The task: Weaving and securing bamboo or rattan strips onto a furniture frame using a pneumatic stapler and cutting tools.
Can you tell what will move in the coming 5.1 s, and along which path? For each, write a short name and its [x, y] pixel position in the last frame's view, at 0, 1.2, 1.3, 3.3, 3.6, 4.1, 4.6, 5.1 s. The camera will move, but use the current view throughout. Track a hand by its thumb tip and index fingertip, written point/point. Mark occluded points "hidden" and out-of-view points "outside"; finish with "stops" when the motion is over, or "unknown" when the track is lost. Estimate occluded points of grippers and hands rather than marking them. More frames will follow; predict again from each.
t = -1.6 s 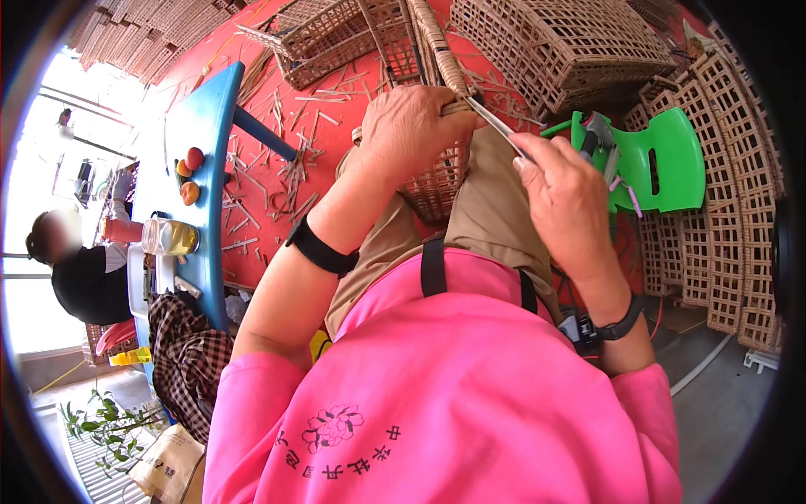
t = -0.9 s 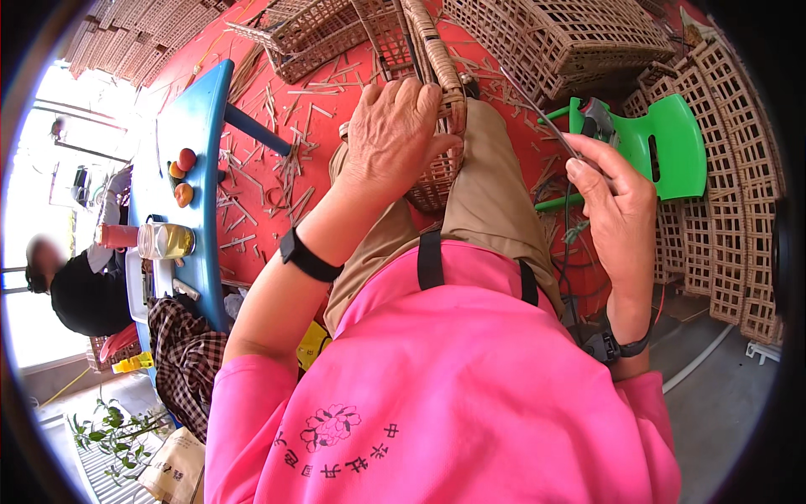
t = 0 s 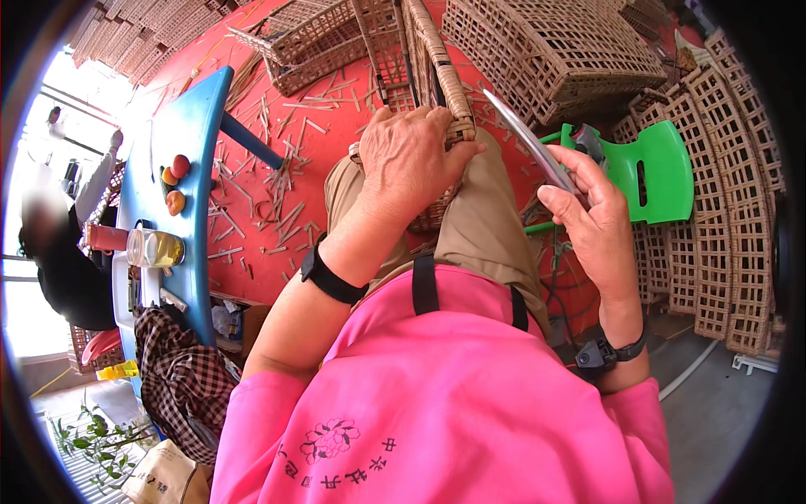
woven rattan basket frame: [422, 82] [409, 80] [409, 81] [447, 81] [456, 74] [445, 86] [427, 84] [412, 81]
pink-handled scissors: [542, 154] [501, 158] [501, 159] [609, 212] [606, 200] hidden hidden hidden
gray pneumatic stapler: [588, 145] [588, 145] [588, 145] [588, 145] [588, 145] [585, 149] [611, 128] [516, 77]
left hand: [480, 150]/[438, 139] [475, 144]/[445, 134] [474, 144]/[444, 134] [427, 162]/[405, 133] [428, 168]/[407, 136] [457, 176]/[433, 144] [468, 158]/[442, 133] [477, 153]/[437, 145]
right hand: [548, 185]/[542, 158] [510, 188]/[512, 152] [509, 188]/[511, 152] [599, 231]/[612, 219] [618, 213]/[622, 202] [569, 159]/[598, 160] [614, 148]/[629, 134] [634, 172]/[620, 158]

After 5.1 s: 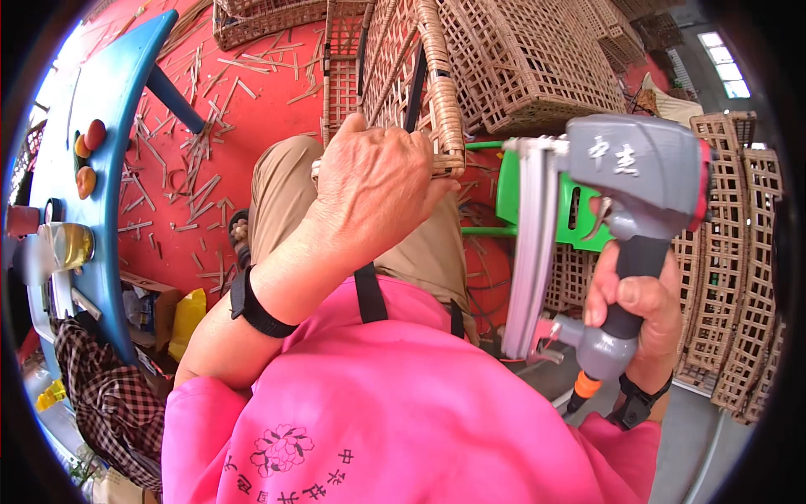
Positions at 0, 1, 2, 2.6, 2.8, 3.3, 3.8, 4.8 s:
woven rattan basket frame: [397, 82] [391, 83] [389, 101] [391, 87] [394, 79] [402, 80] [397, 81] [405, 39]
gray pneumatic stapler: [607, 227] [559, 178] [549, 197] [548, 226] [580, 245] [562, 254] [547, 225] [535, 173]
left hand: [448, 184]/[405, 166] [449, 187]/[416, 170] [441, 183]/[418, 168] [433, 173]/[412, 166] [442, 176]/[429, 134] [439, 184]/[441, 144] [429, 185]/[433, 116] [429, 195]/[438, 136]
right hand: [624, 286]/[607, 250] [624, 181]/[576, 169] [571, 233]/[562, 231] [565, 257]/[548, 232] [598, 279]/[581, 261] [554, 263]/[549, 248] [528, 231]/[536, 210] [509, 176]/[528, 173]

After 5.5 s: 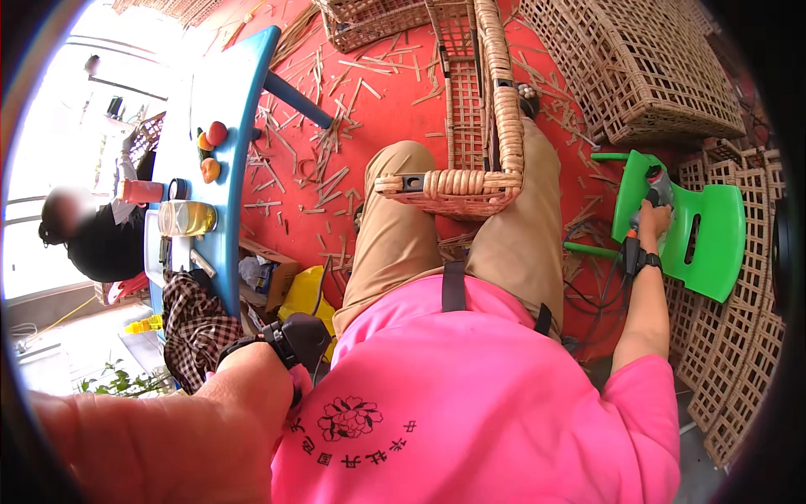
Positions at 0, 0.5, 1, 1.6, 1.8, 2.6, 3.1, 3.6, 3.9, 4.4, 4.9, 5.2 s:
woven rattan basket frame: [479, 113] [479, 113] [463, 40] [427, 81] [416, 105] [423, 107] [442, 114] [457, 136] [438, 148] [426, 174] [434, 174] [438, 177]
right hand: [646, 199]/[667, 206] [609, 157]/[637, 146] [535, 164]/[535, 145] [475, 155]/[469, 138] [504, 189]/[511, 180] [519, 152]/[508, 124] [555, 139]/[532, 106] [535, 128]/[506, 107] [501, 142]/[473, 121] [472, 214]/[462, 175] [458, 219]/[467, 193] [454, 222]/[466, 198]

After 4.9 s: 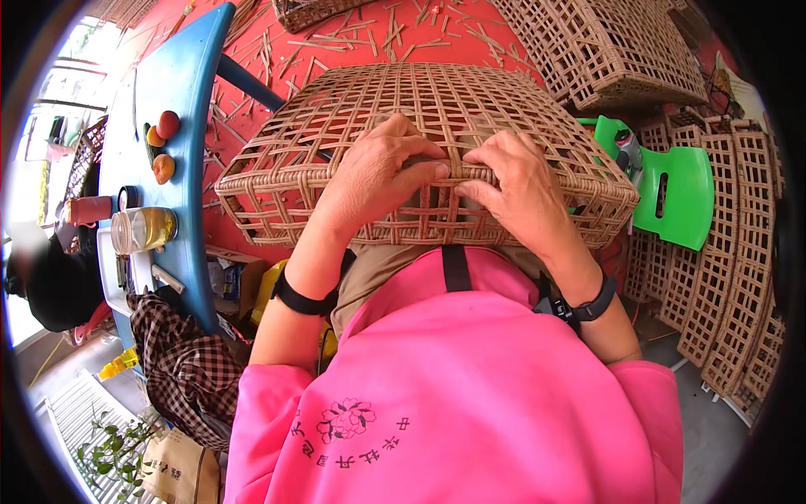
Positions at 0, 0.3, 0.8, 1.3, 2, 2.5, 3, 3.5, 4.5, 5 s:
woven rattan basket frame: [426, 145] [430, 147] [430, 152] [432, 158] [442, 152] [452, 151] [474, 150] [428, 147] [426, 156] [430, 157]
left hand: [435, 168]/[434, 154] [438, 184]/[433, 165] [432, 183]/[430, 170] [433, 188]/[432, 176] [441, 208]/[450, 161] [508, 209]/[514, 167] [511, 208]/[523, 169] [562, 208]/[566, 186] [428, 192]/[423, 168] [430, 191]/[429, 173]
right hand: [465, 189]/[474, 161] [459, 193]/[470, 166] [458, 193]/[471, 170] [456, 201]/[470, 178] [547, 156]/[552, 139] [521, 201]/[532, 173] [545, 204]/[571, 159] [584, 211]/[589, 182] [614, 213]/[620, 192] [617, 213]/[624, 199]

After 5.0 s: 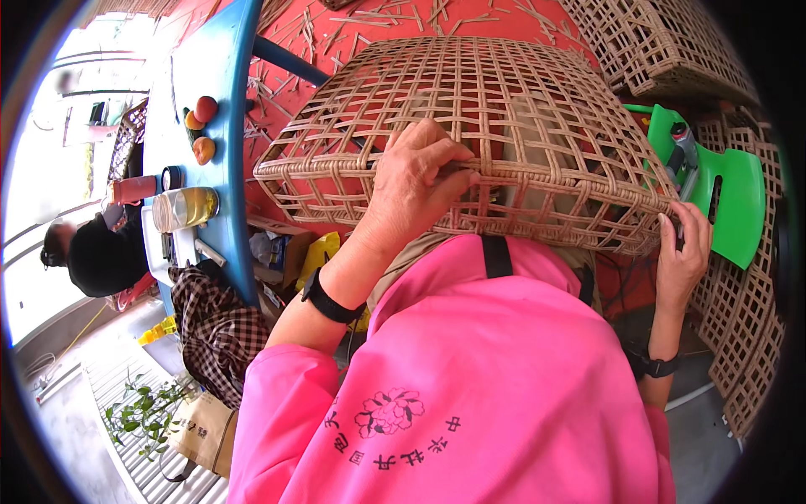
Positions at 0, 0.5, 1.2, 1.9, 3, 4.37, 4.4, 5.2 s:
woven rattan basket frame: [469, 141] [463, 145] [449, 145] [536, 149] [553, 136] [554, 136] [554, 136] [519, 125]
gray pneumatic stapler: [683, 156] [683, 156] [683, 156] [683, 156] [666, 152] [672, 160] [672, 160] [679, 163]
left hand: [467, 177]/[465, 159] [467, 183]/[463, 150] [466, 191]/[465, 153] [452, 184]/[459, 146] [434, 184]/[439, 151] [433, 183]/[439, 153] [433, 183]/[438, 154] [455, 189]/[462, 147]
right hand: [666, 217]/[675, 203] [498, 184]/[491, 162] [495, 185]/[479, 162] [722, 233]/[731, 227] [662, 141]/[680, 146] [682, 205]/[688, 209] [683, 206]/[688, 210] [688, 155]/[692, 164]

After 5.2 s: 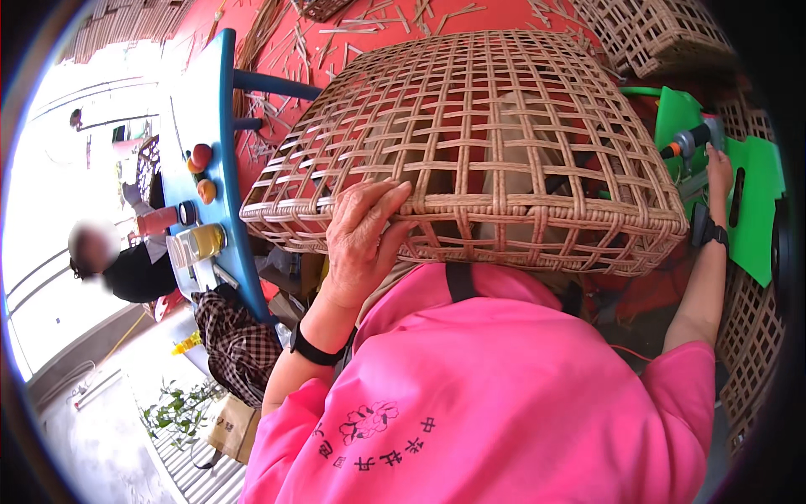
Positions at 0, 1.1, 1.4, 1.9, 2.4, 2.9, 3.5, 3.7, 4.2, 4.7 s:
woven rattan basket frame: [466, 151] [410, 174] [404, 177] [391, 180] [404, 165] [396, 164] [398, 160] [393, 159] [382, 161] [382, 162]
gray pneumatic stapler: [699, 151] [765, 214] hidden [631, 370] [653, 371] [635, 263] [536, 228] [517, 219] [504, 206] [485, 191]
left hand: [410, 224]/[406, 185] [363, 206]/[310, 163] [286, 206]/[262, 188] [290, 229]/[280, 216] [400, 174]/[410, 162] [469, 182]/[461, 164] [464, 147]/[443, 176] [461, 140]/[454, 172] [454, 140]/[460, 157] [455, 139]/[454, 157]

